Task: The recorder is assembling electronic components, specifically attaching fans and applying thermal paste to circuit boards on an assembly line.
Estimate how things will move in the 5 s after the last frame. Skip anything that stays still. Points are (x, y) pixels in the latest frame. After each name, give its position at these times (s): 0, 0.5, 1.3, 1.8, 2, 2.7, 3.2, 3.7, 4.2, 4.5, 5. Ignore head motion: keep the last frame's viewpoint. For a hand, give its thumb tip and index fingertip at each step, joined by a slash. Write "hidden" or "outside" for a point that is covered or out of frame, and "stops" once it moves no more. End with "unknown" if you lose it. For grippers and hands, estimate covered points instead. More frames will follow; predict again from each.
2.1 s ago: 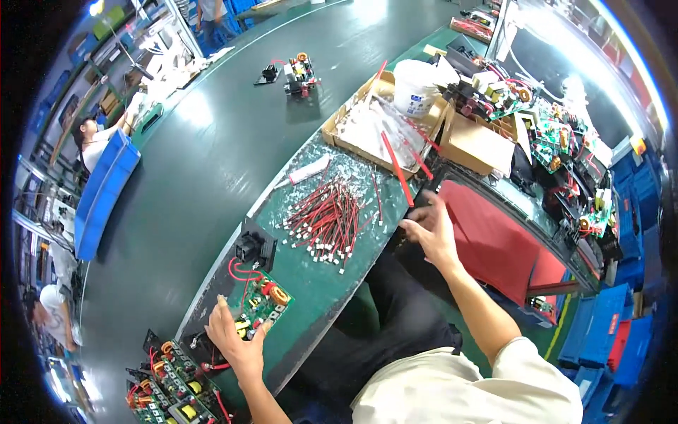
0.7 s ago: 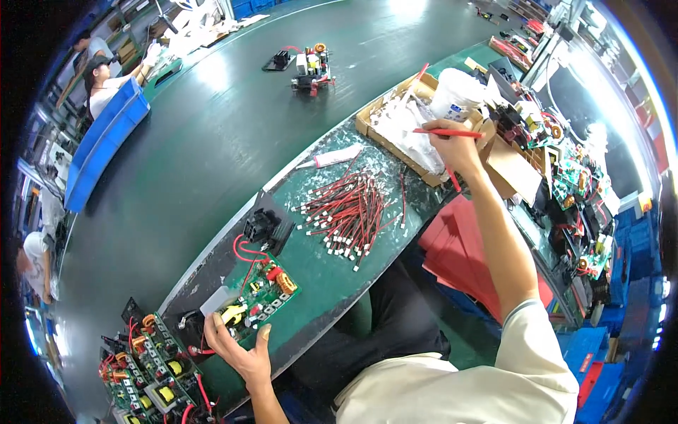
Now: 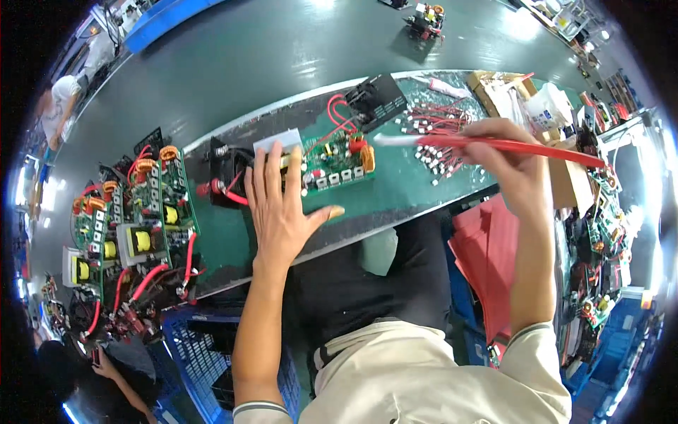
red-handled paste brush: (493, 144) (455, 142) (425, 154) (453, 145) (459, 148) (430, 150) (490, 113) (504, 152) (515, 138) stops
green circuit board with fan and black end panels: (316, 166) (314, 173) (299, 177) (302, 177) (303, 178) (304, 176) (321, 165) (302, 158) (172, 67) (160, 109) (156, 87)
green circuit board with fan and black end panels: (428, 20) (428, 20) (428, 20) (428, 20) (428, 20) (428, 20) (428, 20) (428, 20) (428, 20) (428, 20) (295, 47)
left hand: (335, 209)/(295, 148) (337, 203)/(294, 143) (341, 203)/(297, 142) (340, 204)/(298, 146) (341, 202)/(299, 143) (341, 207)/(299, 148) (325, 205)/(293, 145) (226, 166)/(207, 131) (124, 74)/(119, 55) (126, 104)/(109, 91) (269, 44)/(236, 61)
right hand: (475, 146)/(468, 134) (398, 166)/(394, 155) (370, 169)/(362, 161) (413, 149)/(400, 134) (402, 163)/(394, 152) (371, 172)/(367, 166) (432, 98)/(430, 79) (514, 144)/(513, 123) (446, 178)/(443, 165) (383, 194)/(376, 172) (367, 192)/(361, 170)

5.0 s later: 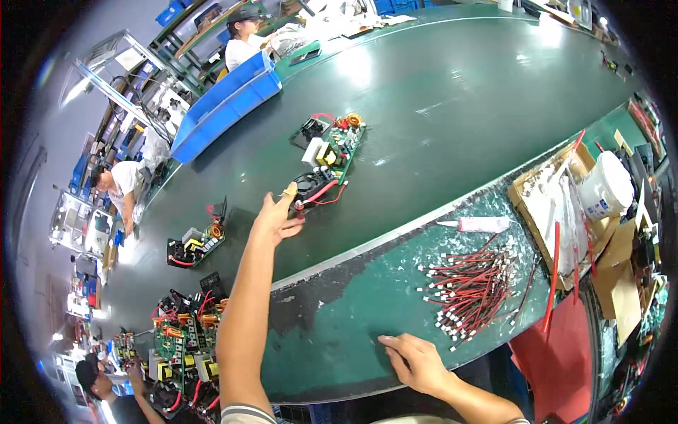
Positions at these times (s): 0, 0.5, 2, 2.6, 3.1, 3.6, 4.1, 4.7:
green circuit board with fan and black end panels: (333, 157) (251, 209) (359, 342) (350, 350) (348, 352) (363, 348) stops
left hand: (295, 185)/(273, 194) (232, 112)/(217, 45) (311, 271)/(314, 256) (344, 292)/(326, 255) (358, 316)/(347, 289) (336, 297)/(337, 277) (329, 291)/(328, 277) (333, 275)/(329, 264)
right hand: (390, 352)/(383, 338) (421, 372)/(416, 362) (357, 253)/(361, 220) (368, 291)/(344, 258) (283, 276)/(304, 291) (383, 280)/(382, 279) (383, 281)/(374, 281) (372, 286)/(375, 284)

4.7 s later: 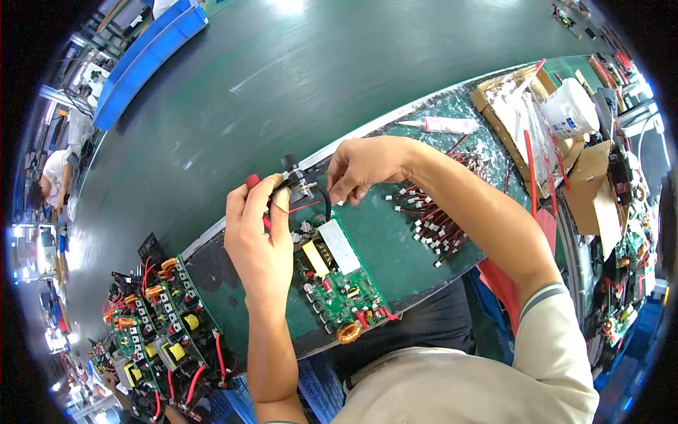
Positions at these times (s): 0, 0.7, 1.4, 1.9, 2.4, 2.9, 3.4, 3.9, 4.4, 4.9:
green circuit board with fan and black end panels: (334, 276) (339, 273) (340, 275) (339, 276) (354, 275) (356, 287) (356, 287) (350, 274) (356, 259) (356, 258)
white glue tube with nozzle: (446, 125) (446, 125) (446, 125) (446, 125) (446, 125) (413, 106) (381, 138) (379, 212) (373, 214) (373, 215)
left hand: (282, 192)/(275, 179) (320, 236)/(320, 183) (326, 244)/(310, 192) (314, 246)/(306, 202) (321, 237)/(307, 174) (357, 170)/(275, 119) (364, 138)/(294, 112) (338, 259)/(319, 218) (351, 263)/(284, 188) (350, 264)/(284, 188)
right hand: (330, 204)/(332, 203) (336, 204)/(332, 205) (330, 210)/(325, 209) (328, 214)/(324, 209) (327, 196)/(328, 176) (412, 119)/(418, 84) (401, 119)/(373, 117) (383, 203)/(373, 198) (378, 209)/(367, 203) (377, 209)/(368, 203)

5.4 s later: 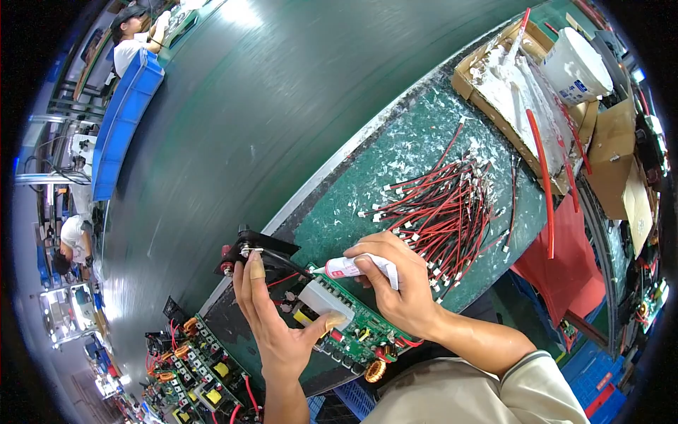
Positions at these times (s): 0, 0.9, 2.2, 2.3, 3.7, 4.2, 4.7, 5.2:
green circuit board with fan and black end panels: (337, 321) (344, 305) (323, 329) (318, 328) (299, 323) stops
white glue tube with nozzle: (355, 267) (409, 136) stops
red and black wire with white connectors: hidden hidden hidden hidden (391, 181) (381, 201) (345, 238) (319, 294)
left hand: (344, 314)/(255, 262) (260, 238)/(239, 206) (305, 333)/(297, 286) (305, 334)/(293, 286) (295, 336)/(273, 314) (361, 202)/(352, 170) (294, 256)/(289, 226) (304, 356)/(280, 332)
right hand: (359, 257)/(349, 252) (452, 301)/(468, 280) (394, 231)/(400, 194) (368, 212)/(369, 173) (397, 179)/(395, 173) (403, 201)/(397, 191) (353, 243)/(339, 232) (304, 308)/(303, 299)

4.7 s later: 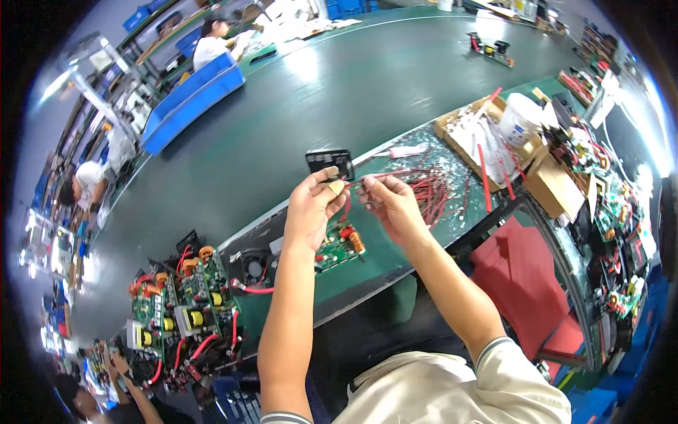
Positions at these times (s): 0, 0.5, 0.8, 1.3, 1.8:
red and black wire with white connectors: (366, 180) (339, 217) (332, 235) stops
left hand: (336, 181)/(335, 171) (308, 277)/(298, 248) (321, 295)/(315, 260) stops
right hand: (370, 180)/(362, 179) (325, 228)/(325, 225) (322, 243)/(320, 241) stops

